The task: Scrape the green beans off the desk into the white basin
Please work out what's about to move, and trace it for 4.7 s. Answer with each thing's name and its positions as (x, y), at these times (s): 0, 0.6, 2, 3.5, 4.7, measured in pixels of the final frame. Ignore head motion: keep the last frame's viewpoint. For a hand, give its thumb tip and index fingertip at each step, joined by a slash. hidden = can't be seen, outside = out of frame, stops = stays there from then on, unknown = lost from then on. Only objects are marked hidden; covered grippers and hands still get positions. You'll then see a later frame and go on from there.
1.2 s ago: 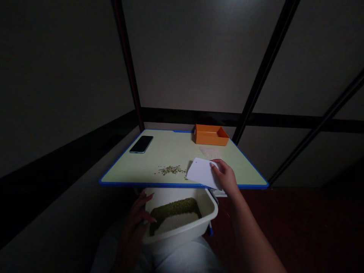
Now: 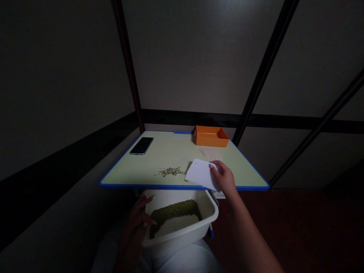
white plastic scraper: (202, 174) (194, 178) (203, 172) (204, 171) (208, 171)
right hand: (211, 165)/(209, 165) (203, 169)/(202, 169) (214, 165)/(213, 166) (216, 165)/(215, 166) (219, 175)/(218, 175)

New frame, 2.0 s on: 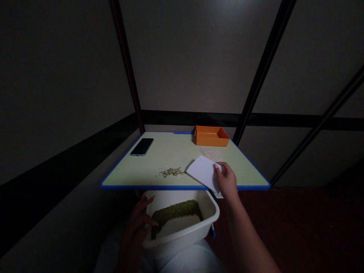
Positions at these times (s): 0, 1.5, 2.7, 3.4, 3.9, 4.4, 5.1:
white plastic scraper: (204, 172) (205, 172) (209, 171) (196, 179) (195, 178) (193, 174) (203, 157)
right hand: (215, 165)/(214, 166) (216, 165)/(216, 166) (220, 175)/(219, 175) (210, 188)/(200, 183) (209, 186)/(200, 182) (206, 182)/(195, 177) (211, 163)/(206, 161)

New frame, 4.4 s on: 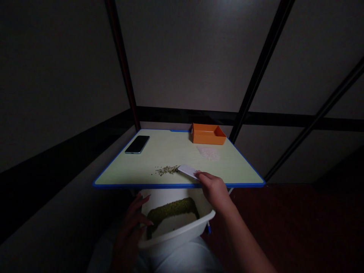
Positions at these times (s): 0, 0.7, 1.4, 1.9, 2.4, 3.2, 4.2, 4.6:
white plastic scraper: (189, 172) (200, 155) (203, 154) (190, 158) (181, 166) (202, 157) (199, 164) (197, 164)
right hand: (202, 181)/(191, 176) (207, 161)/(202, 159) (212, 159)/(207, 155) (201, 163)/(194, 158) (191, 167)/(184, 168) (211, 155)/(209, 151) (208, 157)/(205, 155) (206, 157)/(202, 154)

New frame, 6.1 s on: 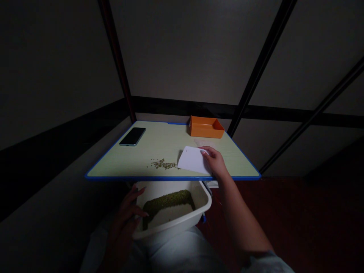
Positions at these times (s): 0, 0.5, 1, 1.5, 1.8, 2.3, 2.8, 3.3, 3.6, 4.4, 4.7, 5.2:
right hand: (202, 152)/(198, 150) (205, 152)/(201, 150) (204, 153)/(201, 151) (202, 154)/(199, 152) (202, 153)/(199, 152) (204, 152)/(201, 150) (200, 152)/(197, 150) (200, 153)/(197, 151) (200, 153)/(197, 151) (200, 153)/(197, 151) (198, 153)/(196, 152) (195, 154)/(192, 152)

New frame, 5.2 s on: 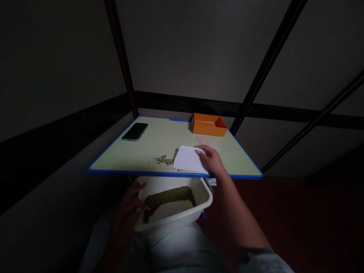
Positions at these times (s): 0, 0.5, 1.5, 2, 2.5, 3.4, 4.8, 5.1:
white plastic scraper: (189, 159) (188, 160) (184, 158) (197, 155) (196, 155) (196, 157) (195, 160) (194, 160)
right hand: (196, 151)/(194, 149) (195, 151)/(192, 150) (194, 149)/(191, 147) (206, 147)/(206, 148) (206, 147)/(206, 148) (205, 149)/(205, 149) (205, 151)/(204, 151) (202, 151)/(201, 151)

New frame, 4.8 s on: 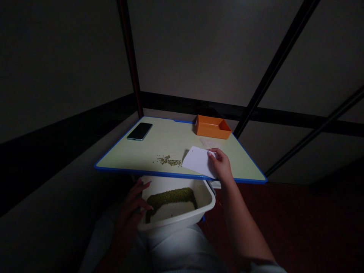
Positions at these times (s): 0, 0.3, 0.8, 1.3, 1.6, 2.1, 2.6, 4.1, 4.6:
white plastic scraper: (198, 162) (197, 162) (199, 159) (200, 159) (199, 158) (198, 159) (198, 158) (197, 155) (206, 148)
right hand: (208, 153)/(207, 153) (206, 153)/(205, 153) (210, 152)/(209, 152) (211, 152)/(210, 153) (210, 152)/(209, 153) (208, 151)/(208, 152) (208, 150)/(207, 151) (206, 150)/(206, 149) (216, 148)/(214, 146)

